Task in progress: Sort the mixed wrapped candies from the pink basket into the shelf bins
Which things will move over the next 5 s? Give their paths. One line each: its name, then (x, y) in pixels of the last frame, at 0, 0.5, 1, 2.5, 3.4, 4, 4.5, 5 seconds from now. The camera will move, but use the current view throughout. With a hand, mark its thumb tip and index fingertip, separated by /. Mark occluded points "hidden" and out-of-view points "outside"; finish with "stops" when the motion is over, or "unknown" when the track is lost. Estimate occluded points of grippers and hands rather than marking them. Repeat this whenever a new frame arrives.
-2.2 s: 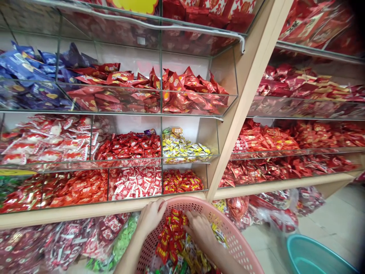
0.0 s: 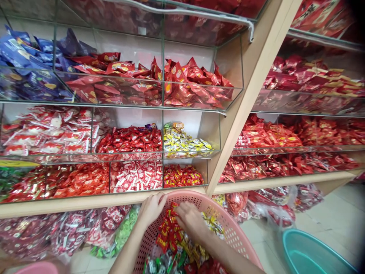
right hand: (177, 217)/(175, 214) (154, 241)/(155, 237) (159, 236)/(160, 234) (159, 242)/(163, 243) (176, 222)/(176, 221) (173, 184)/(173, 184) (165, 185)/(168, 180) (170, 180)/(171, 179)

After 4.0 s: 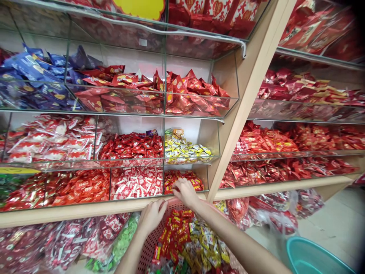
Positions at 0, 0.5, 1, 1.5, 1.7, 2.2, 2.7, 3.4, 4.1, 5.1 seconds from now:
pink perforated plastic basket: (197, 242) (197, 244) (196, 245) (196, 246) (197, 246) (198, 249) (199, 248) (198, 247) (198, 246) (197, 244)
small handful of red-and-yellow candies: hidden (172, 185) (173, 184) (184, 208) (185, 218) hidden hidden hidden hidden hidden
right hand: (173, 191)/(173, 190) (166, 191)/(168, 186) (171, 186)/(172, 185) (184, 211)/(185, 210) (184, 222)/(186, 221) (160, 249)/(163, 240) (155, 252)/(154, 245) (155, 248)/(154, 247) (187, 208)/(189, 207) (193, 183)/(194, 179)

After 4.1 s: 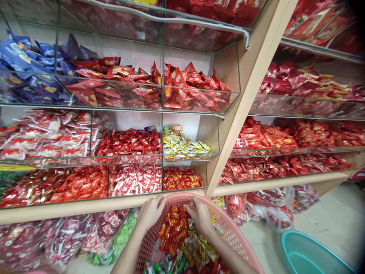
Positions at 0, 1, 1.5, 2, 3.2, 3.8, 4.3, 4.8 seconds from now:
small handful of red-and-yellow candies: hidden (191, 179) (184, 195) (181, 208) hidden hidden hidden hidden
right hand: (186, 204)/(187, 203) (191, 179)/(192, 175) (185, 197)/(183, 190) (184, 209)/(179, 206) (198, 181)/(190, 176) (197, 182)/(192, 179) (193, 185)/(188, 175) (185, 213)/(189, 213)

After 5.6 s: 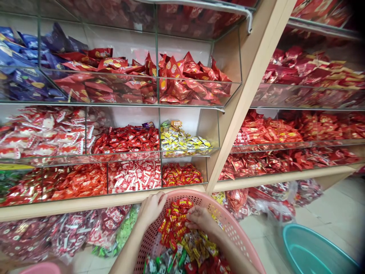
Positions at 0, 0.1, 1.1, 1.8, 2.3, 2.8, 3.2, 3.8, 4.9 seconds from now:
right hand: (186, 214)/(190, 214) (185, 215)/(190, 214) (190, 222)/(187, 214) (189, 219)/(189, 212) (198, 180)/(201, 181) (203, 177)/(202, 179) (205, 174)/(204, 177) (192, 207)/(195, 212) (190, 208)/(193, 217)

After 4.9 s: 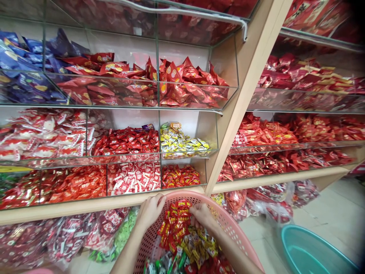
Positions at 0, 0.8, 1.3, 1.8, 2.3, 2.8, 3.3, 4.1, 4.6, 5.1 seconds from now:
red-and-yellow wrapped candy: hidden hidden hidden (185, 175) (186, 175) (189, 192) (187, 203) (185, 206) hidden hidden
right hand: (190, 210)/(192, 219) (189, 210)/(192, 219) (195, 196)/(199, 206) (191, 179)/(184, 180) (190, 182)/(186, 177) (186, 195)/(187, 191) (187, 206)/(188, 198) (188, 208)/(187, 202) (184, 216)/(184, 210) (182, 228)/(183, 221)

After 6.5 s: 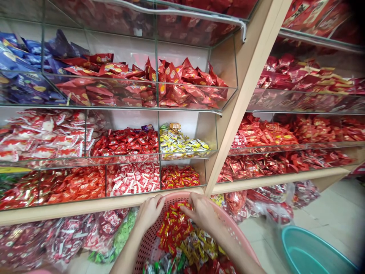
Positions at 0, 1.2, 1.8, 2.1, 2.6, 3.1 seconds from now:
small handful of red-and-yellow candies: hidden (190, 182) (182, 214) hidden hidden hidden
right hand: (184, 206)/(190, 204) (189, 184)/(188, 182) (183, 218)/(182, 215) (183, 217)/(182, 216) (186, 181)/(184, 181) (183, 173)/(185, 176)

